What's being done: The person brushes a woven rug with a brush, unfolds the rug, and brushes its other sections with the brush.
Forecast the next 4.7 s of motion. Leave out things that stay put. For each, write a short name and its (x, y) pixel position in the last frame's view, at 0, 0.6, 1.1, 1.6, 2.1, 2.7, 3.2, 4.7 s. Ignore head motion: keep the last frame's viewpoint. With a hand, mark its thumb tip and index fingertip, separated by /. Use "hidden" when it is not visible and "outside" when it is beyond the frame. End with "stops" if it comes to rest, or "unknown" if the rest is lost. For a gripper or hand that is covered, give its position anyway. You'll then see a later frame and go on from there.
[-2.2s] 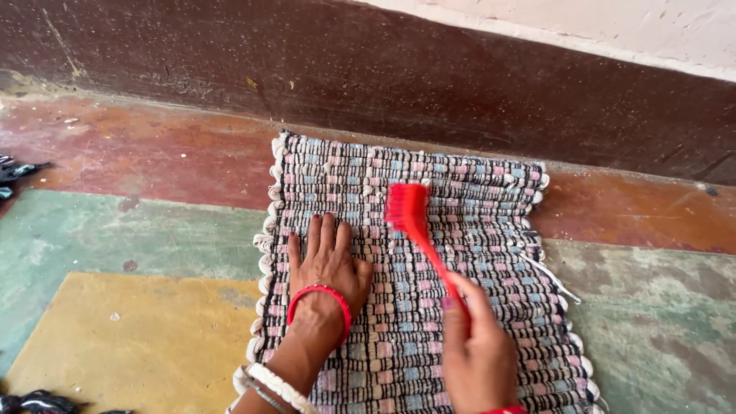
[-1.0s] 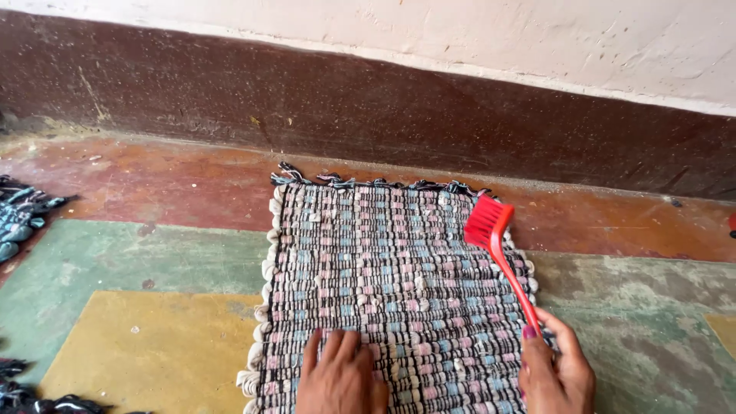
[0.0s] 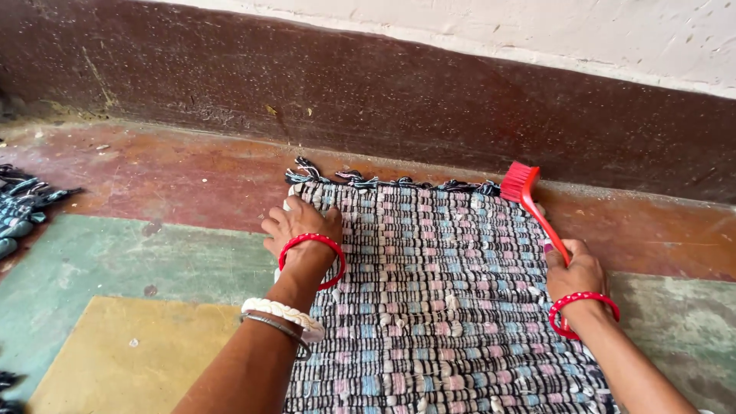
red hand brush: (541, 221) (582, 205) (668, 187) outside outside outside outside (675, 250)
pink, blue and black woven rug: (431, 310) (437, 326) (465, 342) (483, 297) (526, 229) (484, 256) (519, 284) (483, 314)
left hand: (335, 213)/(295, 209) (330, 209)/(298, 217) (353, 263)/(325, 193) (327, 143)/(297, 120) outside (322, 158)/(319, 137) (389, 266)/(372, 229) (352, 322)/(378, 273)
right hand: (551, 249)/(559, 248) (573, 240)/(583, 240) (641, 226)/(639, 214) (689, 198)/(716, 141) outside (693, 217)/outside (729, 195)/outside (683, 305)/(676, 281)

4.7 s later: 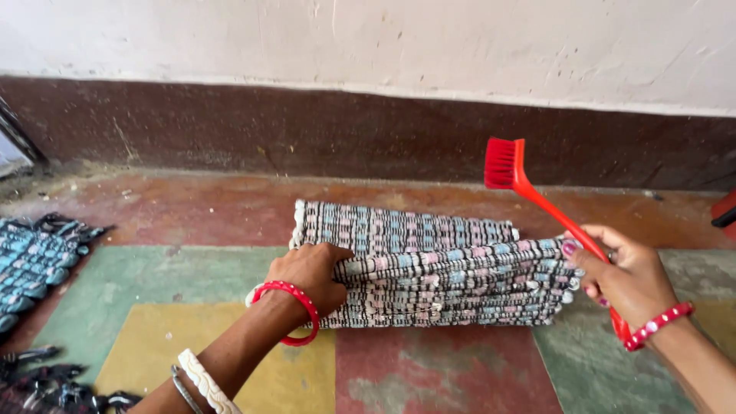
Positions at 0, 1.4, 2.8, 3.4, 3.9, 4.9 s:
red hand brush: (560, 219) (498, 263) (557, 274) (562, 265) (582, 269) (579, 298)
pink, blue and black woven rug: (425, 276) (407, 322) (415, 320) (410, 317) (418, 312) (422, 327)
left hand: (332, 288)/(350, 256) (359, 336)/(343, 329) (295, 254)/(296, 252) (284, 244)/(292, 242) (296, 242)/(308, 229) (317, 264)/(319, 261)
right hand: (568, 256)/(566, 241) (512, 299)/(512, 302) (563, 294)/(566, 298) (570, 295)/(574, 296) (571, 303)/(571, 288) (583, 318)/(570, 307)

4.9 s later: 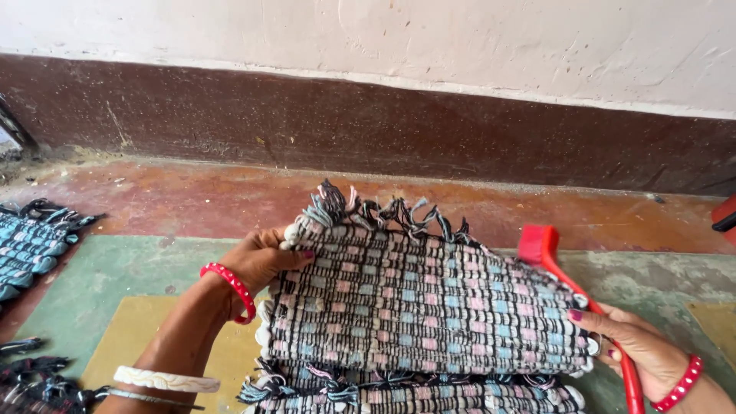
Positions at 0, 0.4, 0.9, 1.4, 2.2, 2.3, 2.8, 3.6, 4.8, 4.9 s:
red hand brush: (581, 296) (586, 238) (543, 213) (472, 259) (484, 301) (489, 298) (357, 268) (368, 268) (359, 242) (327, 248)
pink, blue and black woven rug: (425, 328) (418, 299) (405, 299) stops
left hand: (312, 257)/(313, 254) (310, 206)/(320, 193) (351, 226)/(332, 190) (371, 288)/(359, 254) (376, 350)/(364, 328) (356, 328)/(341, 294) (346, 300)/(324, 265) (348, 290)/(324, 259) (348, 277)/(323, 268) (335, 275)/(321, 266)
right hand: (584, 316)/(571, 305) (556, 265)/(561, 237) (524, 230)/(526, 207) (476, 291)/(478, 280) (497, 352)/(514, 324) (504, 350)/(513, 323) (375, 305)/(375, 279) (392, 298)/(388, 276) (374, 275)/(373, 253) (344, 274)/(341, 254)

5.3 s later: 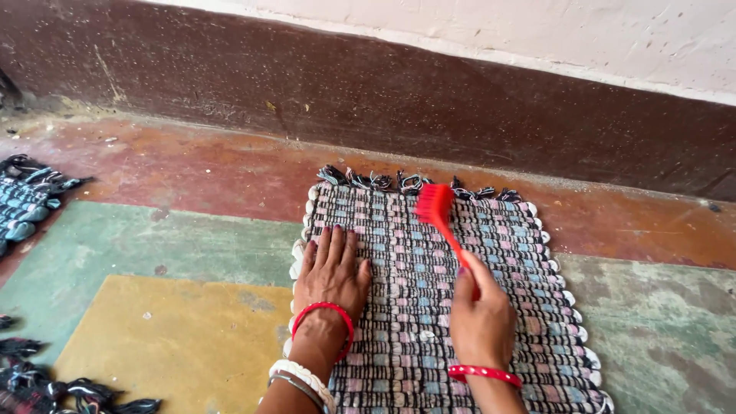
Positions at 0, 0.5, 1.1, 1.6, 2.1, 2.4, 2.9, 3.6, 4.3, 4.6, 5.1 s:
red hand brush: (452, 241) (415, 225) (387, 239) (457, 226) (490, 235) (429, 233) (542, 243) (555, 236) (554, 246) (391, 248) (475, 236)
left hand: (366, 262)/(349, 229) (383, 264)/(358, 226) (381, 264)/(367, 232) (379, 266)/(366, 234) (392, 265)/(370, 231) (383, 270)/(366, 232) (410, 260)/(372, 246) (430, 252)/(402, 217) (367, 268)/(342, 226) (364, 277)/(339, 232) (355, 279)/(337, 242)
right hand: (465, 271)/(464, 252) (433, 251)/(431, 235) (405, 263)/(405, 241) (465, 263)/(467, 241) (505, 264)/(504, 246) (439, 272)/(441, 252) (546, 272)/(552, 254) (566, 266)/(571, 245) (561, 273)/(567, 251) (417, 277)/(413, 253) (486, 275)/(487, 257)

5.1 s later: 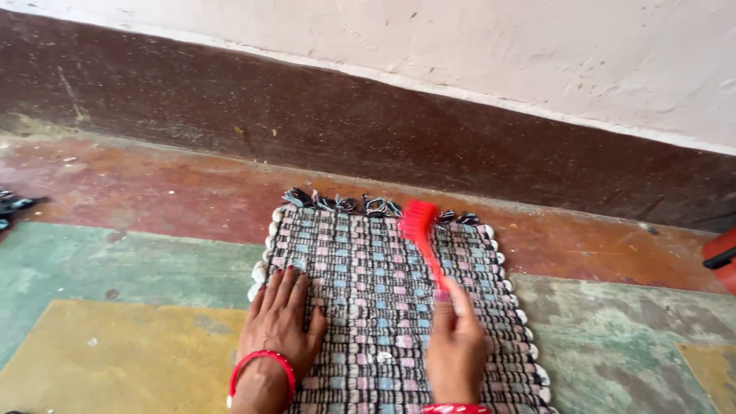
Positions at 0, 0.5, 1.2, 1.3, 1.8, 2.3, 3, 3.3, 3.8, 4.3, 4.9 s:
red hand brush: (432, 262) (438, 268) (445, 273) (476, 279) (393, 257) (386, 274) (450, 268) (419, 283) (399, 295) (459, 292) (476, 291)
left hand: (317, 306)/(300, 270) (314, 307)/(298, 273) (317, 313)/(316, 271) (321, 316)/(318, 269) (364, 301)/(333, 264) (367, 302)/(334, 265) (367, 300)/(336, 266) (386, 325)/(360, 270) (386, 328)/(362, 271) (331, 305)/(301, 260) (317, 301)/(296, 269)
right hand: (442, 300)/(444, 283) (454, 296)/(452, 278) (456, 301)/(455, 284) (485, 305)/(488, 287) (415, 291)/(409, 274) (399, 310)/(396, 288) (460, 307)/(465, 288) (435, 317)/(434, 295) (418, 336)/(418, 310) (465, 326)/(469, 303) (483, 318)/(489, 298)

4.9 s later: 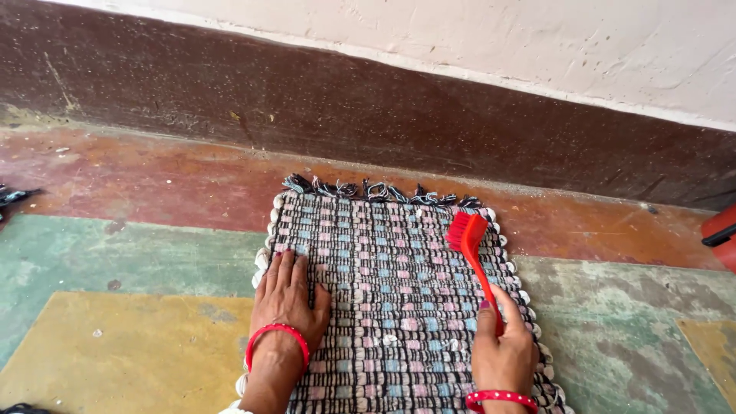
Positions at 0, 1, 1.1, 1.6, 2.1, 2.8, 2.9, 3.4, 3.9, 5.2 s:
red hand brush: (480, 273) (384, 295) (391, 295) (450, 282) (513, 287) (530, 293) (512, 292) (483, 296) (356, 304) (300, 277)
left hand: (320, 286)/(297, 254) (320, 289)/(310, 254) (321, 293)/(308, 258) (381, 303)/(366, 261) (362, 281)/(332, 246) (363, 284)/(333, 253) (363, 284)/(334, 252) (337, 294)/(316, 249) (314, 288)/(292, 253) (314, 303)/(292, 266)
right hand: (487, 298)/(492, 279) (404, 331)/(405, 304) (411, 329)/(412, 300) (463, 325)/(462, 300) (521, 320)/(525, 302) (542, 328)/(547, 311) (523, 332)/(524, 314) (500, 333)/(501, 315) (377, 345)/(373, 318) (322, 304)/(324, 275)

